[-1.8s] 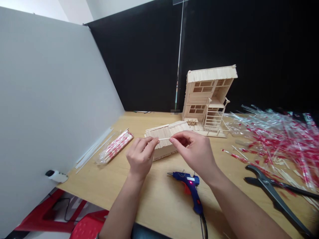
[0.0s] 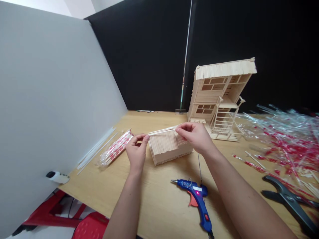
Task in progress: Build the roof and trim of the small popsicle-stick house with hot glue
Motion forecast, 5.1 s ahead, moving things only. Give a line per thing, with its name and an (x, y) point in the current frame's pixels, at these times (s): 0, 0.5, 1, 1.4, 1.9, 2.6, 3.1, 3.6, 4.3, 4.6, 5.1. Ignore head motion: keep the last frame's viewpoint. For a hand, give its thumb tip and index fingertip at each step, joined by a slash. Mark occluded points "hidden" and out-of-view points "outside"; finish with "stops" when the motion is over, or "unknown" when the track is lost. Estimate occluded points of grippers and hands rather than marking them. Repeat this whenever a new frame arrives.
left hand: (148, 136)/(148, 137) (148, 136)/(148, 136) (148, 136)/(148, 136) (149, 136)/(148, 137) (149, 136)/(148, 136) (149, 135)/(146, 133) stops

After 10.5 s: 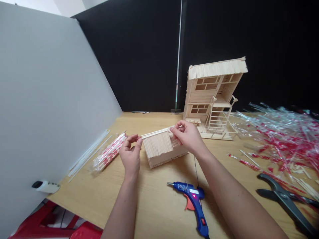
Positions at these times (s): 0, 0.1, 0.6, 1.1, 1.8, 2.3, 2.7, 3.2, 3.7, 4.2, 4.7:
left hand: (141, 139)/(137, 136) (141, 139)/(137, 136) (129, 142)/(130, 146) (133, 146)/(135, 147) (148, 150)/(145, 145) (148, 150)/(145, 145) (148, 150)/(146, 145) (147, 150)/(144, 144) (146, 150)/(143, 143) (146, 150)/(142, 143) (143, 150)/(136, 141)
right hand: (170, 129)/(175, 132) (169, 129)/(174, 132) (171, 127)/(177, 131) (170, 128)/(173, 131) (167, 129)/(169, 126) (167, 129)/(168, 127) (167, 130)/(169, 127) (167, 129)/(170, 127) (167, 129)/(171, 127) (167, 130)/(172, 127) (173, 125)/(178, 123)

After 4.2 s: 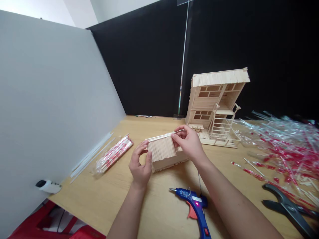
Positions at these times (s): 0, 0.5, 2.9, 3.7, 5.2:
long thin wooden stick: hidden hidden outside (205, 167) (165, 135)
left hand: (150, 153)/(147, 146) (148, 153)/(141, 144) (140, 145)/(137, 153) (174, 177)/(178, 175) (145, 140)/(144, 139)
right hand: (171, 134)/(176, 132) (177, 130)/(182, 128) outside (198, 170)/(193, 164) (184, 126)/(185, 128)

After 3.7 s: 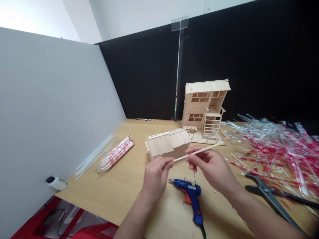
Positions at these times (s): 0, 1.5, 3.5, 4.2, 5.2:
small single-storey stick house: (168, 145) (168, 145) (162, 141) (163, 146) (154, 146)
long thin wooden stick: (194, 153) (164, 133) (190, 148) (196, 142) (180, 146)
left hand: (172, 163)/(175, 162) (147, 137)/(146, 137) (140, 146)/(143, 141) (150, 171)/(152, 165) (144, 160)/(141, 152)
right hand: (189, 154)/(186, 152) (179, 125)/(180, 127) (183, 138)/(184, 140) (187, 134)/(189, 136) (178, 135)/(178, 137)

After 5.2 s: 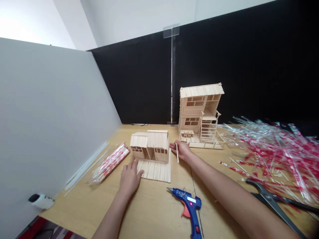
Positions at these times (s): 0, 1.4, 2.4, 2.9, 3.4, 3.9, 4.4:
small single-storey stick house: (151, 153) (159, 157) (162, 156) stops
long thin wooden stick: (177, 153) (205, 176) (168, 132) stops
left hand: (141, 169)/(138, 161) (143, 171)/(144, 167) (151, 132)/(151, 132) (153, 130)/(153, 132) stops
right hand: (175, 141)/(176, 143) (180, 160)/(185, 164) (189, 122)/(186, 128) (191, 122)/(187, 128) (187, 127)/(185, 129) (185, 129)/(186, 129) (184, 129)/(185, 129)

